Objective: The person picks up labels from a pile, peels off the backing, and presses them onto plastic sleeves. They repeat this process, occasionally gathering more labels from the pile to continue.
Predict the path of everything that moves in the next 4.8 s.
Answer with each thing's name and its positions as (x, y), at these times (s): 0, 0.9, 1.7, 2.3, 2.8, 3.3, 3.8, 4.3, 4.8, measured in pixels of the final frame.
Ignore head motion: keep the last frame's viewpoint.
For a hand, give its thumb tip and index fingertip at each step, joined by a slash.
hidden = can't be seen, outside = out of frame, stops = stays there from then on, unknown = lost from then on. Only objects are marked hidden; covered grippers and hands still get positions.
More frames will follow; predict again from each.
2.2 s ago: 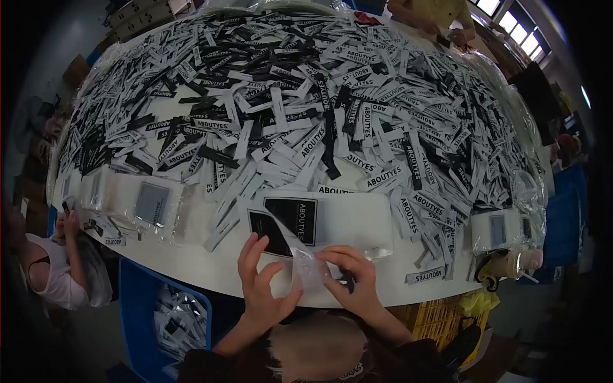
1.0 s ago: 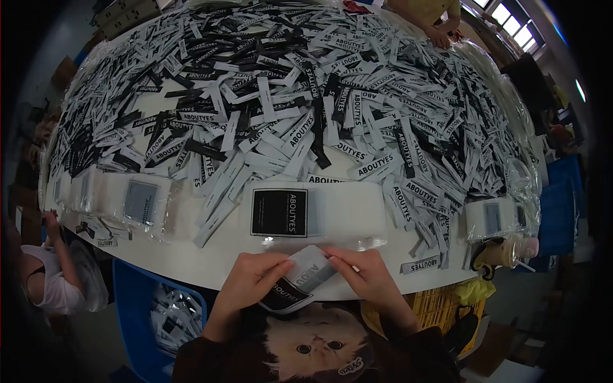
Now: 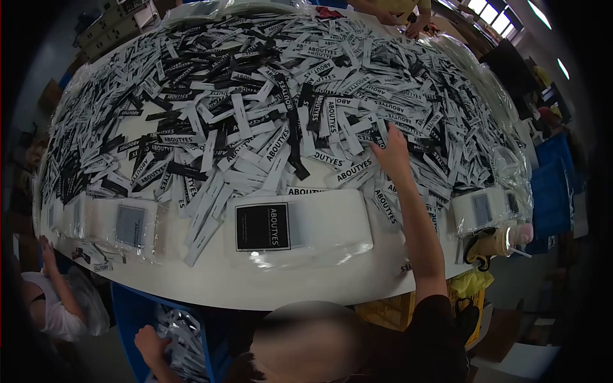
clear plastic sleeve with black panel: (299, 224) (275, 231) (275, 251) (259, 252) (264, 277) (277, 285) (284, 279) (280, 280) (281, 293)
pair of black and white labels: hidden (431, 213) (326, 283) (322, 287) (366, 262) (334, 287) (337, 261) (373, 266) (324, 271)
left hand: (162, 342)/(152, 334) (308, 264)/(312, 244) (298, 292)/(295, 271) (274, 286)/(266, 273) (292, 300)/(271, 250) (302, 303)/(281, 259) (299, 304)/(288, 268) (298, 299)/(282, 253) (282, 288)/(274, 261)
right hand: (375, 139)/(391, 122) (416, 206)/(412, 205) (304, 283)/(309, 279) (302, 275)/(296, 255) (384, 254)/(362, 247) (302, 292)/(310, 284) (315, 269)/(321, 261) (405, 264)/(386, 257) (315, 271)/(296, 251)

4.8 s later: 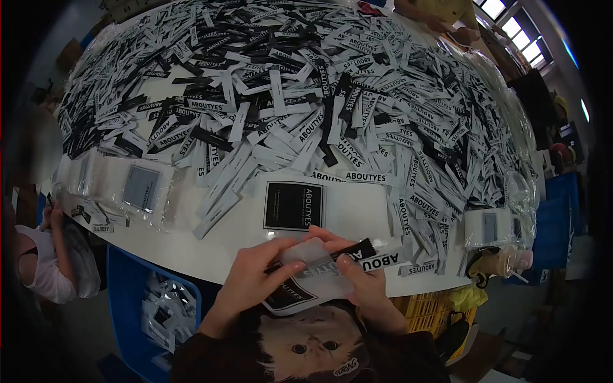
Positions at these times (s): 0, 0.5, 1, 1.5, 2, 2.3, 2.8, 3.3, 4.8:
clear plastic sleeve with black panel: (303, 278) (297, 277) (299, 285) (239, 271) hidden hidden hidden hidden hidden
clear plastic sleeve with black panel: (327, 209) (327, 209) (327, 209) (327, 209) (327, 209) (325, 212) (308, 211) (295, 238) (301, 265)
pair of black and white labels: (352, 259) (317, 261) (302, 283) hidden hidden hidden hidden hidden hidden
pair of black and white labels: hidden hidden hidden (364, 105) (347, 100) (429, 231) (415, 270) (335, 272) (352, 254)
left hand: (303, 272)/(297, 243) (290, 257)/(291, 253) (294, 271)/(293, 268) (229, 269)/(228, 267) (263, 273)/(261, 256) (329, 238)/(327, 219) (302, 234)/(303, 220) (308, 275)/(309, 254) (323, 286)/(310, 226)
right hand: (343, 259)/(327, 235) (348, 238)/(343, 225) (316, 271)/(310, 270) (307, 215)/(306, 208) (333, 116)/(344, 117) (416, 220)/(413, 229) (406, 257)/(400, 259) (314, 269)/(314, 263) (335, 258)/(334, 221)

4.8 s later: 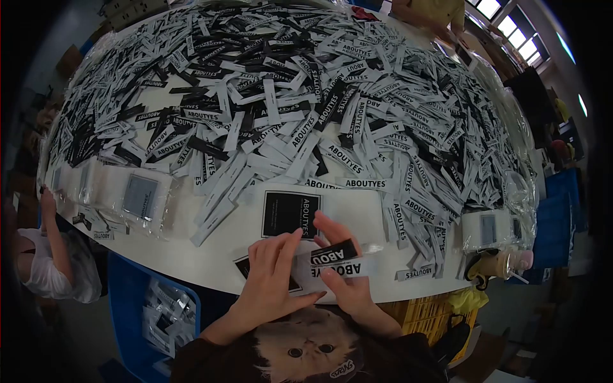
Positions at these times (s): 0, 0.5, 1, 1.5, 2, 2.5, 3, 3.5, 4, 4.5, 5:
clear plastic sleeve with black panel: (292, 271) (290, 277) (290, 283) (190, 319) hidden hidden hidden hidden hidden hidden hidden
clear plastic sleeve with black panel: (323, 215) (323, 215) (323, 215) (323, 215) (323, 215) (303, 218) (298, 218) (308, 243) (255, 259) (294, 286) (308, 271)
pair of black and white labels: (335, 261) (307, 278) (287, 284) hidden hidden hidden hidden hidden hidden hidden hidden
pair of black and white labels: hidden hidden hidden (354, 110) (364, 122) (397, 264) (386, 282) (339, 256) (284, 279) (333, 277) (369, 255)
left hand: (317, 292)/(301, 233) (315, 302)/(313, 245) (291, 275)/(290, 265) (179, 302)/(182, 306) (295, 275)/(300, 259) (316, 240)/(315, 223) (298, 239)/(300, 220) (307, 287)/(312, 255) (291, 274)/(284, 258) (301, 303)/(292, 272) (327, 296)/(312, 240)
right hand: (326, 264)/(325, 228) (316, 275)/(309, 271) (306, 276)/(304, 276) (349, 120)/(364, 108) (360, 138)/(373, 130) (402, 246)/(398, 246) (373, 266)/(368, 266) (318, 257)/(322, 262) (289, 274)/(287, 240) (305, 283)/(301, 263) (363, 254)/(347, 245)

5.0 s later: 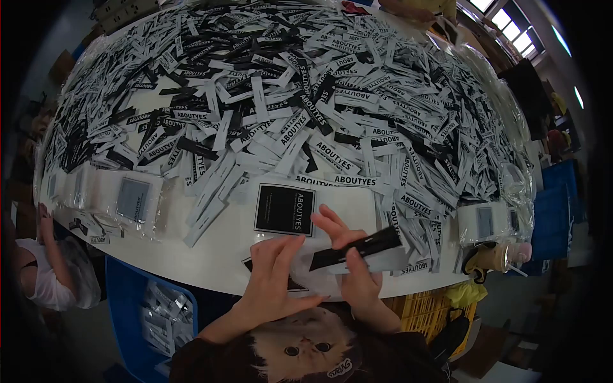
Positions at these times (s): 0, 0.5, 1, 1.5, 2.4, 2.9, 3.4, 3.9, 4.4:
clear plastic sleeve with black panel: (297, 270) (282, 274) (279, 288) (280, 284) hidden hidden hidden hidden hidden
clear plastic sleeve with black panel: (316, 212) (316, 212) (316, 212) (316, 212) (316, 212) (316, 212) (316, 212) (318, 213) (295, 210)
pair of black and white labels: (358, 253) (308, 249) (286, 285) (281, 285) hidden hidden hidden hidden hidden
pair of black and white labels: hidden hidden hidden hidden (306, 76) (357, 136) (426, 210) (392, 265) (369, 283)
left hand: (319, 295)/(300, 238) (275, 259)/(274, 254) (276, 274)/(278, 268) (280, 279)/(281, 271) (290, 273)/(293, 259) (306, 251)/(306, 228) (308, 250)/(307, 228) (326, 241)/(325, 221) (294, 243)/(298, 222)
right hand: (351, 252)/(335, 243) (331, 243)/(331, 222) (304, 281)/(297, 283) (291, 284)/(288, 276) (295, 93)/(324, 76) (344, 155)/(343, 131) (418, 198)/(405, 209) (376, 253)/(398, 237) (352, 266)/(347, 274)

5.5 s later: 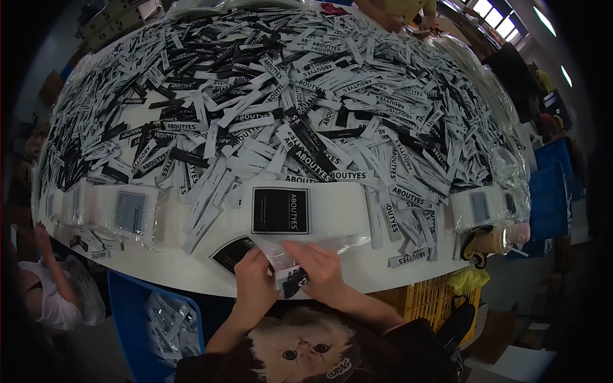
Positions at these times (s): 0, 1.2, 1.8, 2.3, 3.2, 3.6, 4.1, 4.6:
clear plastic sleeve with black panel: (263, 259) (292, 274) (295, 280) (305, 298) (267, 271) (177, 324) hidden hidden
clear plastic sleeve with black panel: (310, 211) (310, 211) (310, 211) (310, 211) (310, 211) (310, 211) (310, 211) (286, 210)
pair of black and white labels: (292, 281) (356, 257) (322, 257) (299, 300) hidden hidden hidden hidden
pair of black and white labels: (306, 142) (306, 142) (306, 142) (306, 142) (306, 142) (300, 138) (292, 141) (377, 256)
left hand: (286, 266)/(280, 258) (317, 285)/(298, 229) (288, 266)/(287, 261) (296, 286)/(296, 282) (256, 262)/(256, 259) (173, 309)/(165, 301) (326, 244)/(326, 227) (300, 229)/(300, 217)
right hand: (290, 273)/(284, 243) (346, 250)/(329, 243) (338, 245)/(340, 230) (314, 296)/(322, 297) (293, 266)/(291, 260) (297, 163)/(309, 130) (285, 153)/(294, 142) (382, 251)/(378, 251)

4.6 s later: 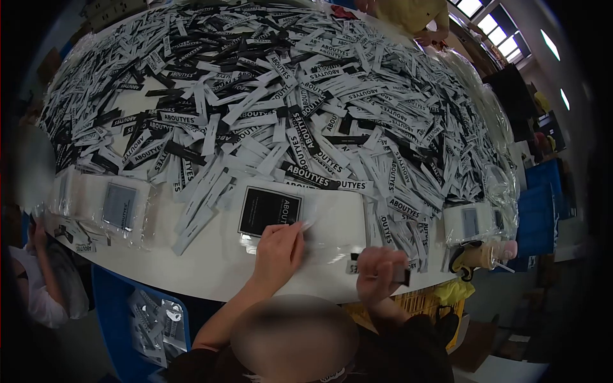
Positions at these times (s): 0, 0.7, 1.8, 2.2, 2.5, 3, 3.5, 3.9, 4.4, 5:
clear plastic sleeve with black panel: (285, 215) (289, 248) (273, 276) (285, 273) (299, 281) (284, 292) (285, 303) (288, 295) (167, 324) hidden
pair of black and white labels: (381, 270) (328, 264) (339, 284) (354, 276) (380, 269) (325, 278) (285, 303) hidden hidden hidden
black ABOUTYES label: (309, 176) (309, 176) (309, 176) (309, 176) (309, 176) (309, 176) (309, 176) (309, 176) (306, 172) (368, 233)
left hand: (299, 237)/(301, 224) (298, 293)/(303, 270) (305, 313)/(305, 281) (305, 295)/(291, 238) (320, 304)/(310, 246) (278, 274)/(278, 267) (289, 294)/(286, 285) (287, 286)/(283, 279) (168, 317)/(164, 316) (309, 249)/(307, 228)
right hand: (385, 265)/(380, 264) (306, 266)/(307, 267) (308, 284)/(308, 271) (342, 276)/(340, 264) (386, 260)/(382, 247) (346, 258)/(351, 239) (296, 297)/(294, 299) (296, 290)/(292, 287) (302, 176)/(300, 162) (372, 220)/(351, 228)

